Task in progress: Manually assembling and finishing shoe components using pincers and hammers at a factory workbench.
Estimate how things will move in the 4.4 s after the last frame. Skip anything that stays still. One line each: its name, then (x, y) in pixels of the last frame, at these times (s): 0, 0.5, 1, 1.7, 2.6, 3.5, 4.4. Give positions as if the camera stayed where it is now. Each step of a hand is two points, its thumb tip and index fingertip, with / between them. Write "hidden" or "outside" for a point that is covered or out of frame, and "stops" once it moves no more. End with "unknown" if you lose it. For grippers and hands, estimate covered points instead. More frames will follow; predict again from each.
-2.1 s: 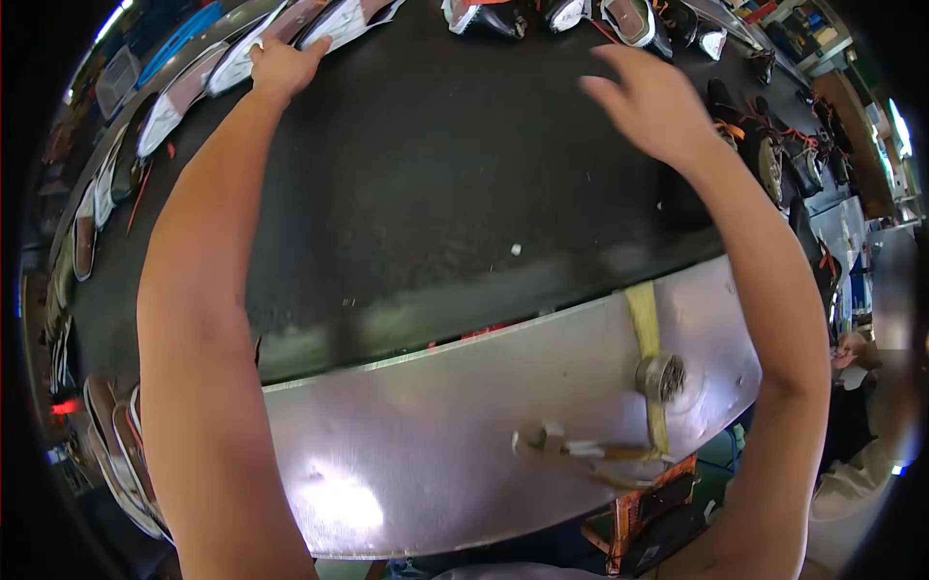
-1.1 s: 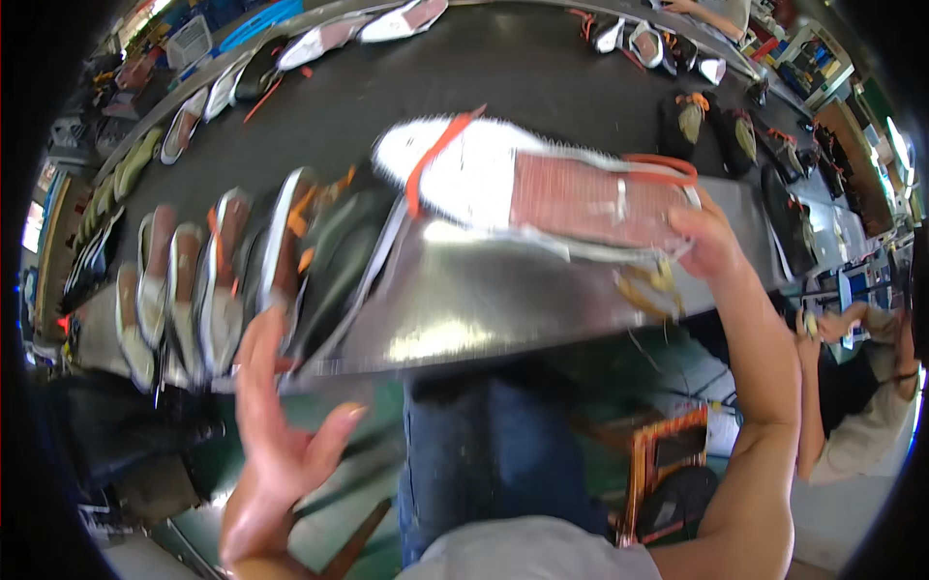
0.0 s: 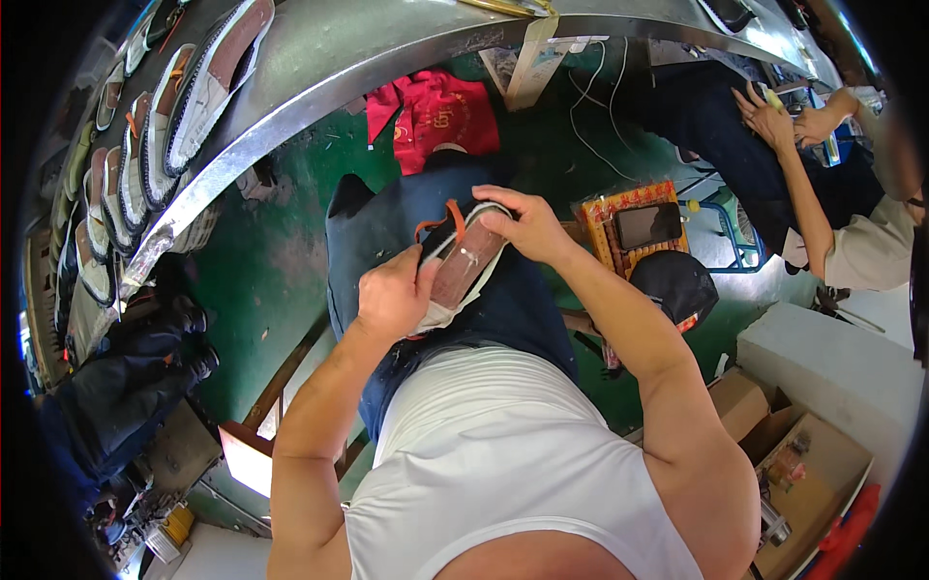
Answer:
black shoe with white lining and red laces: (462, 268) (448, 267) (423, 271) (378, 304) (428, 282) (434, 259) (444, 258)
metal lasting pincers with yellowish handles: (501, 6) (501, 6) (501, 6) (478, 60) (453, 230) (474, 223) (468, 288)
left hand: (437, 263)/(417, 248) (452, 248)/(434, 205) (430, 222)/(422, 179) (346, 266)/(335, 220) (404, 225)/(401, 195) (415, 260)/(397, 228) (403, 272)/(418, 253)
right hand: (482, 224)/(476, 194) (479, 257)/(472, 174) (452, 209)/(425, 187) (462, 71)/(468, 79) (466, 256)/(488, 263) (492, 260)/(505, 257) (501, 301)/(503, 287)

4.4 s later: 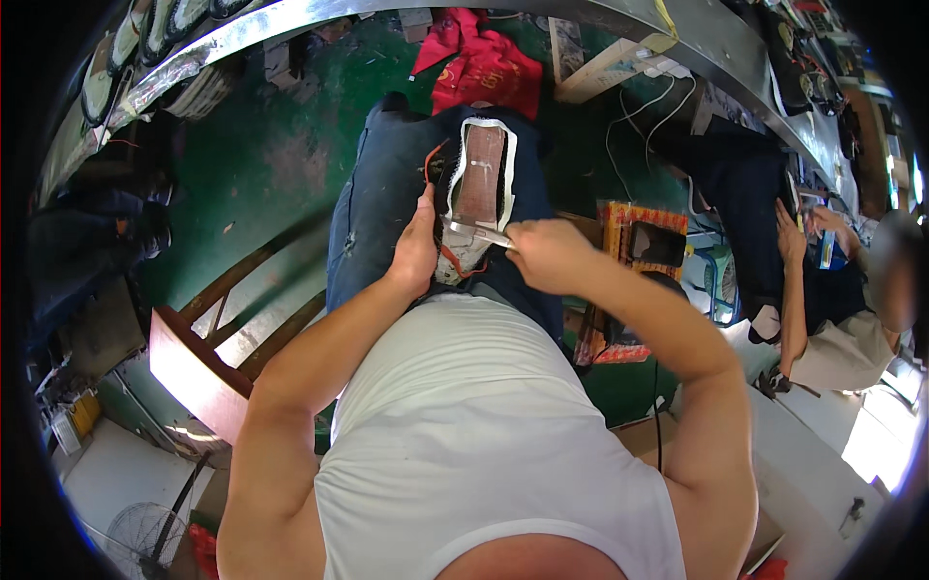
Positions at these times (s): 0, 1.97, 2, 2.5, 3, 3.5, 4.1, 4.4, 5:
black shoe with white lining and red laces: (476, 196) (435, 213) (434, 220) (476, 199) (473, 198) (473, 197) (483, 194) stops
metal lasting pincers with yellowish handles: (486, 235) (566, 233) (564, 232) (520, 220) (511, 201) (495, 190) (536, 220) (537, 151) (509, 188)
left hand: (426, 195)/(440, 186) (458, 189)/(517, 115) (484, 177)/(535, 108) (445, 206)/(433, 200) (424, 186)/(364, 131) (442, 187)/(444, 164) (469, 184)/(467, 140) (476, 195)/(486, 156) (482, 201)/(453, 159)
right hand: (514, 259)/(520, 246) (555, 245)/(548, 247) (552, 248)/(547, 248) (527, 260)/(529, 251) (525, 241)/(532, 235) (515, 227)/(527, 219) (535, 246)/(522, 256) (534, 167)/(523, 187) (517, 217)/(534, 227)

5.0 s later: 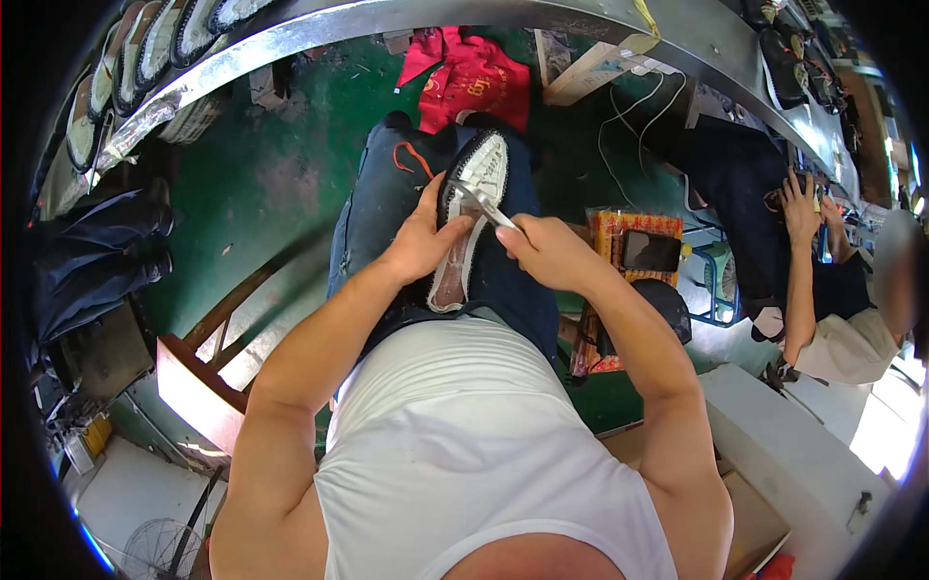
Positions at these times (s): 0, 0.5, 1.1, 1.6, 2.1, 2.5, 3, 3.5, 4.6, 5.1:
black shoe with white lining and red laces: (469, 217) (472, 221) (456, 212) (439, 209) (430, 195) (413, 192) (431, 187) (424, 171) (431, 175) (435, 174)
metal lasting pincers with yellowish handles: (489, 212) (491, 283) (500, 201) (555, 93) outside stops
left hand: (466, 221)/(436, 177) (467, 228)/(443, 180) (441, 241)/(434, 200) (397, 186)/(450, 197) (427, 217)/(424, 207) (361, 251)/(365, 275) (419, 152)/(426, 166) (443, 199)/(451, 211) (412, 210)/(422, 188) (363, 203)/(340, 198)
right hand: (501, 237)/(520, 245) (505, 302)/(522, 296) (515, 230)/(525, 243) (542, 14)/outside (456, 217)/(467, 219) (431, 242)/(443, 237) (459, 242)/(480, 249) (432, 83)/(430, 97) (492, 149)/(484, 143) (513, 212)/(511, 207)

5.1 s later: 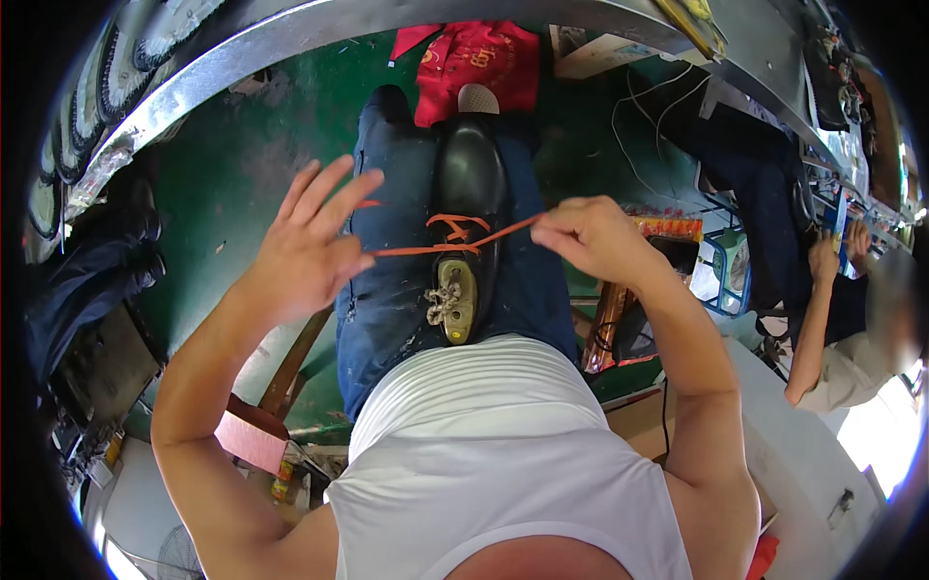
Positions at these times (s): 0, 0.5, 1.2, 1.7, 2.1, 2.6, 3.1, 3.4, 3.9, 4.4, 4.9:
black shoe with white lining and orange laces: (177, 29) (177, 29) (177, 29) outside (290, 36) (448, 267) (435, 267) (426, 273) (460, 302) (470, 303) (461, 250)
black shoe with white lining and red laces: (466, 232) (471, 230) (472, 252) (465, 236) (693, 371) hidden hidden hidden hidden hidden hidden
metal lasting pincers with yellowish handles: (690, 25) (690, 25) (690, 25) (690, 25) (690, 25) (690, 25) outside (686, 59) (568, 314) (539, 336) (539, 232)
left hand: (376, 250)/(347, 245) (407, 286)/(425, 279) (406, 249)/(407, 244) outside (253, 143)/(238, 103) (410, 329)/(376, 269) (510, 229)/(496, 172) (473, 201)/(459, 125) (463, 250)/(436, 165) (461, 240)/(454, 160) (462, 171)/(463, 132)
right hand: (541, 240)/(538, 232) (486, 215)/(480, 211) (524, 229)/(531, 228) (428, 294)/(479, 197) (677, 322)/(650, 167) unknown

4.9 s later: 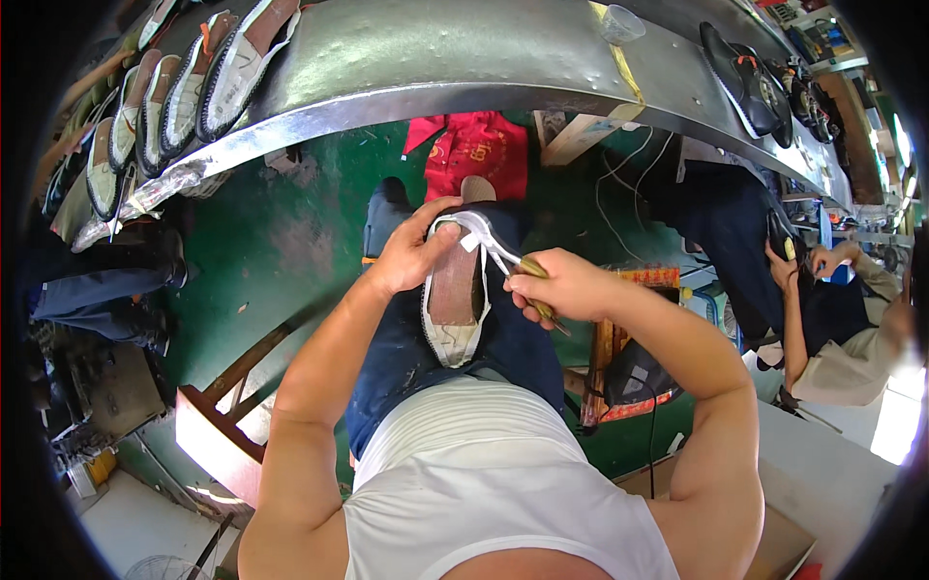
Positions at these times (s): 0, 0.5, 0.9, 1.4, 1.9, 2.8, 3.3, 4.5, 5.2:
black shoe with white lining and orange laces: (454, 290) (446, 285) (452, 278) (480, 333) (468, 374) (488, 296) (455, 330) (464, 262) (462, 298)
metal lasting pincers with yellowish handles: (508, 261) (476, 242) (482, 259) (530, 271) (549, 418) (529, 215) (458, 304) (534, 195) (518, 274)
left hand: (455, 230)/(457, 202) (430, 227)/(453, 190) (451, 203)/(456, 187) (473, 373)/(482, 326) (477, 420)/(480, 405) (482, 339)/(453, 262) (416, 299)/(414, 298) (438, 263)/(434, 247) (430, 298)/(443, 297)
right hand: (510, 284)/(508, 294) (481, 266)/(484, 256) (494, 302)/(506, 294) (498, 321)/(504, 283) (487, 400)/(506, 379) (492, 277)/(511, 243) (450, 373)/(467, 301) (481, 238)/(508, 210) (497, 307)/(506, 289)

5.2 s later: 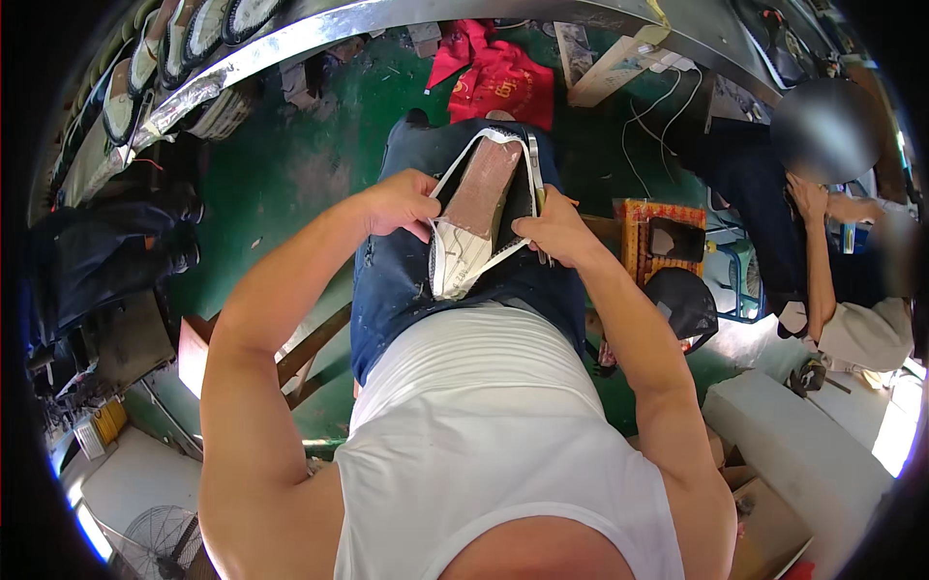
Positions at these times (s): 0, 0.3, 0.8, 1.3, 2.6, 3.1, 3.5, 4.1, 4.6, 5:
black shoe with white lining and orange laces: (478, 215) (490, 215) (494, 207) (494, 213) (498, 212) (489, 197) (482, 201) (502, 206) stops
metal lasting pincers with yellowish handles: (537, 188) (558, 210) (489, 235) (503, 225) (523, 176) (551, 201) (570, 216) (524, 213) (520, 227) (527, 216)
left hand: (443, 210)/(458, 211) (467, 257)/(464, 206) (476, 258)/(464, 197) (435, 183)/(466, 193) (489, 242)/(497, 186) (442, 257)/(438, 183) (509, 134)/(485, 74) (480, 209)/(478, 204) (484, 211)/(464, 166) (483, 212)/(459, 162)
right hand: (514, 224)/(524, 208) (561, 248)/(568, 237) (517, 262)/(524, 253) (531, 258)/(541, 245) (532, 198)/(551, 202) (548, 231)/(549, 241) (560, 248)/(558, 240) (548, 241)/(555, 234) (535, 245)/(538, 236) (545, 238)/(545, 215)

